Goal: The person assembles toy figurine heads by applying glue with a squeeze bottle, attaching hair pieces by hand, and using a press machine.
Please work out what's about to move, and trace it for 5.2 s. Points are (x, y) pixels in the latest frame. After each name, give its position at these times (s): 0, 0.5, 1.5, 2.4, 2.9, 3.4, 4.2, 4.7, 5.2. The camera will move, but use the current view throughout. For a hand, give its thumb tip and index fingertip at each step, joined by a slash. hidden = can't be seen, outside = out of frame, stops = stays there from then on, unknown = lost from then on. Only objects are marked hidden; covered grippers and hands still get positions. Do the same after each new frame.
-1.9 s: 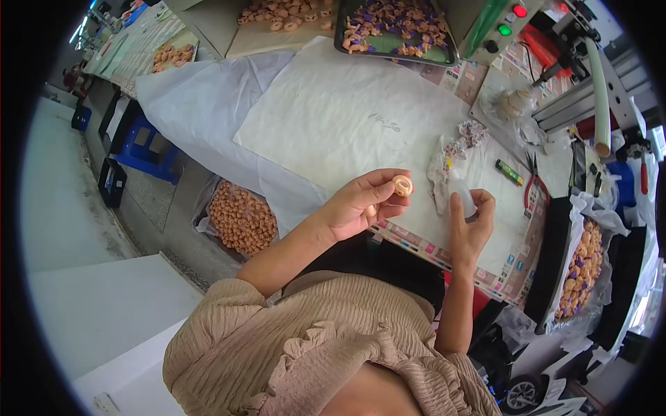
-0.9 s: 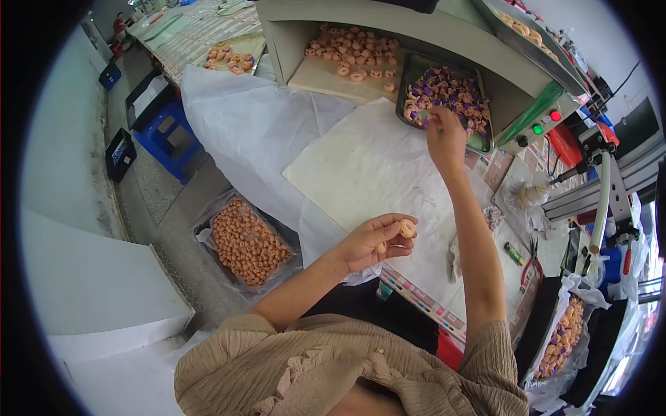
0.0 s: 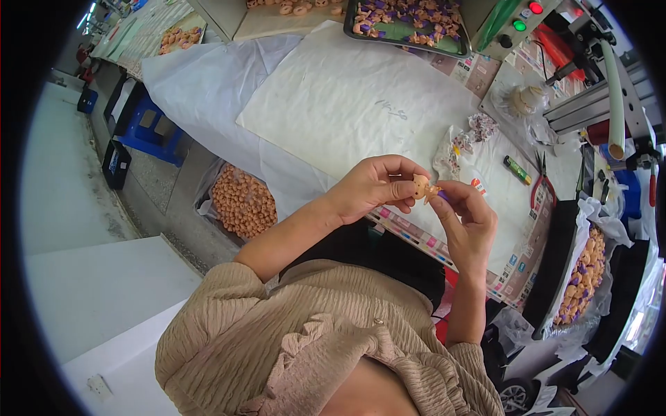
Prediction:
glue squeeze bottle with yellow nozzle: (473, 184) (473, 184) (473, 184) (473, 184) (473, 184) (473, 184) (473, 184) (476, 186) (487, 203)
peach figurine head: (419, 187) (424, 195) (367, 167) (388, 132) (524, 99) (528, 102) (523, 100) stops
peach figurine head: hidden hidden (340, 188) (362, 153) hidden hidden (420, 124) (428, 153) (429, 170)
purple and peach figurine piece: (436, 192) (439, 199) (375, 154) (391, 117) (526, 87) (533, 96) hidden hidden hidden
assembled peach and purple figurine: (526, 100) (526, 100) (526, 100) (600, 277) hidden hidden hidden hidden hidden
left hand: (413, 184)/(425, 175) (422, 197)/(425, 189) (360, 161)/(369, 158) (392, 130)/(400, 121) (532, 101)/(527, 100) (533, 102)/(527, 87) (412, 118)/(426, 112) (419, 148)/(431, 138) (423, 168)/(434, 156)
right hand: (436, 198)/(442, 184) (437, 208)/(443, 193) (618, 79)/(621, 78) (604, 273)/(608, 271) (552, 244)/(556, 237) (577, 193)/(582, 185) (595, 102)/(625, 79) (478, 194)/(492, 181) (483, 206)/(496, 195)

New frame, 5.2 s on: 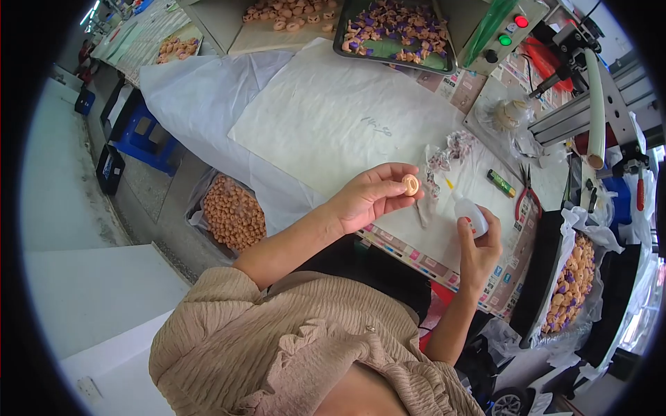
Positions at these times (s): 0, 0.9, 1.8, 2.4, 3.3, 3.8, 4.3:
glue squeeze bottle with yellow nozzle: (469, 216) (464, 229) (467, 238) (465, 239) (446, 179) stops
peach figurine head: (410, 185) (425, 191) (426, 193) (426, 193) (371, 157) stops
left hand: (403, 184)/(415, 172) (420, 194)/(429, 180) (420, 200)/(428, 182) (419, 200)/(428, 182) (361, 159)/(375, 143) stops
right hand: (464, 219)/(478, 208) (456, 230)/(471, 222) (460, 236)/(474, 230) (457, 237)/(471, 231) (452, 133)/(456, 121) (398, 51)/(396, 49) (422, 59)/(421, 61)

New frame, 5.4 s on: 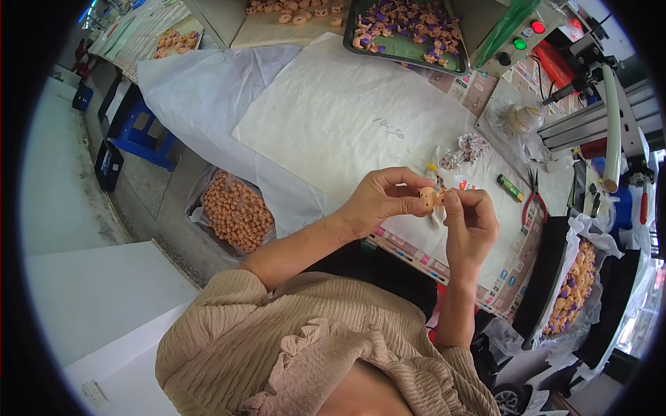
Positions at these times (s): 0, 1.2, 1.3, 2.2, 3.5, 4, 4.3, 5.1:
peach figurine head: (522, 120) (522, 120) (522, 120) (596, 256) hidden hidden hidden hidden
peach figurine head: (428, 198) (407, 184) (408, 182) (377, 160) (396, 157) (385, 156) (386, 156) (381, 155)
purple and peach figurine piece: hidden (534, 113) (534, 113) (603, 253) hidden hidden hidden hidden
purple and peach figurine piece: (442, 198) (417, 174) (417, 173) (381, 149) (402, 146) (391, 145) (392, 144) (387, 142)
left hand: (421, 204)/(430, 183) (400, 181)/(410, 169) (399, 183)/(408, 170) (371, 160)/(378, 145) (389, 155)/(394, 143) (381, 157)/(387, 145) (382, 155)/(388, 143) (375, 156)/(384, 142)

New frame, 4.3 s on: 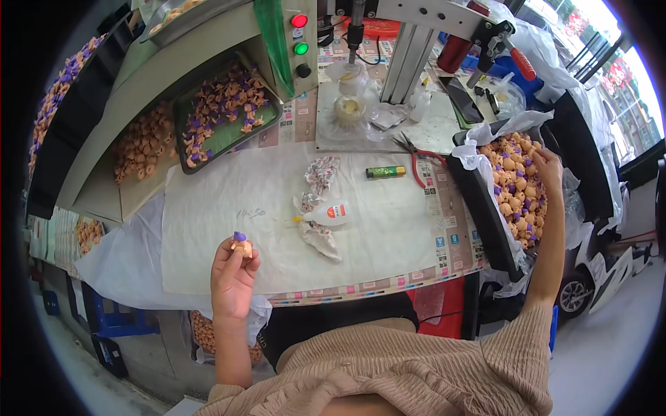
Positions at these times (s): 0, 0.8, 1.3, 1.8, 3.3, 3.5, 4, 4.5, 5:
peach figurine head: (241, 250) (237, 253) (249, 238) (228, 253) (325, 105) (345, 105) (348, 105) (351, 103) (345, 112)
purple and peach figurine piece: (239, 238) (234, 241) (245, 227) (224, 243) (320, 96) (340, 99) (342, 101) hidden hidden
white press lever: hidden hidden hidden hidden hidden hidden outside outside (390, 41)
left hand: (237, 253)/(237, 239) (232, 257)/(233, 242) (240, 243)/(242, 226) (221, 258)/(221, 242) (332, 106)/(328, 104) (352, 104)/(344, 102) (353, 106)/(343, 101) (350, 112)/(342, 102) (203, 155)/(197, 144)
right hand: (531, 155)/(533, 156) (540, 164)/(543, 159) (536, 199)/(541, 190) (559, 179)/(562, 185) (507, 168)/(503, 156) (505, 192)/(500, 181) (421, 53)/(406, 31) outside (385, 210)/(379, 193)

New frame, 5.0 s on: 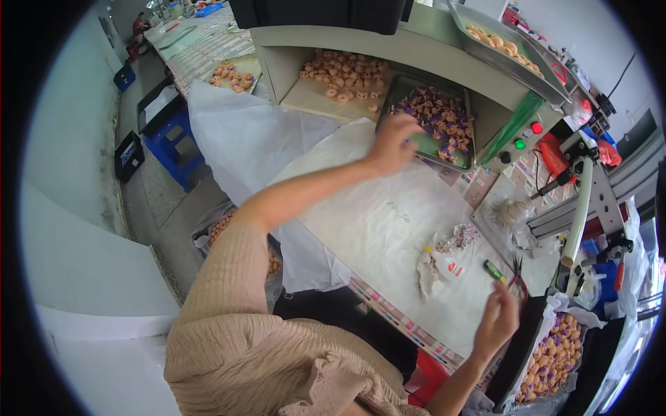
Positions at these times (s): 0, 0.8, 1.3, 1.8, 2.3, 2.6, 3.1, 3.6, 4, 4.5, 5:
glue squeeze bottle with yellow nozzle: (450, 266) (450, 266) (450, 266) (450, 266) (445, 266) (454, 287) (451, 308) (444, 306) (445, 304) (445, 315) (442, 314)
peach figurine head: hidden hidden (354, 65) (384, 152) (406, 252) (406, 259) (414, 265) stops
pair of peach figurine heads: hidden hidden hidden (370, 171) (388, 267) (384, 269) (384, 277) stops
left hand: (416, 145)/(421, 134) (357, 80)/(352, 62) (362, 73)/(360, 64) (382, 144)/(397, 159) (406, 252)/(422, 248) (402, 253)/(418, 251) (407, 265)/(421, 256) (409, 268)/(421, 258) (409, 268)/(420, 259) (409, 273)/(420, 258) (407, 275)/(420, 258)
right hand: (497, 297)/(504, 285) (417, 302)/(422, 294) (418, 319)/(421, 311) (456, 311)/(461, 301) (451, 273)/(461, 261) (449, 289)/(463, 280) (441, 305)/(454, 300) (433, 302)/(450, 300) (435, 300)/(450, 299) (436, 309)/(452, 307) (435, 308)/(449, 305)

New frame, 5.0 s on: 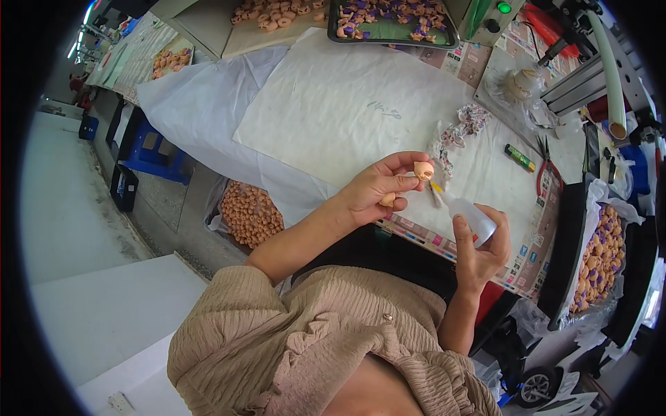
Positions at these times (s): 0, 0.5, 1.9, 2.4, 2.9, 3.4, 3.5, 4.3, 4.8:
glue squeeze bottle with yellow nozzle: (471, 222) (473, 184) (467, 163) stops
peach figurine head: (521, 84) (521, 84) (521, 84) (521, 84) (521, 84) (521, 84) (521, 84) (537, 110) hidden
purple and peach figurine piece: hidden hidden hidden hidden hidden hidden (562, 70) (549, 108) hidden
purple and peach figurine piece: hidden hidden (427, 25) (459, 169) (477, 221) (452, 148) (442, 127) (425, 83) (483, 71)
peach figurine head: (424, 171) (413, 159) (373, 130) (438, 165) (459, 218) (439, 162) (434, 146) (428, 102) (487, 87)
pair of peach figurine heads: (388, 198) (378, 190) (346, 168) (394, 193) (405, 239) (391, 202) (388, 189) (401, 126) (453, 103)
left hand: (414, 182)/(425, 157) (403, 171)/(413, 147) (360, 138)/(377, 122) (425, 166)/(440, 151) (452, 217)/(460, 208) (431, 147)/(447, 159) (424, 135)/(441, 145) (415, 98)/(438, 99) (480, 75)/(489, 79)
right hand: (459, 216)/(476, 210) (465, 186)/(481, 180) (425, 27)/(422, 17) (459, 179)/(464, 159) (474, 232)/(483, 213) unknown

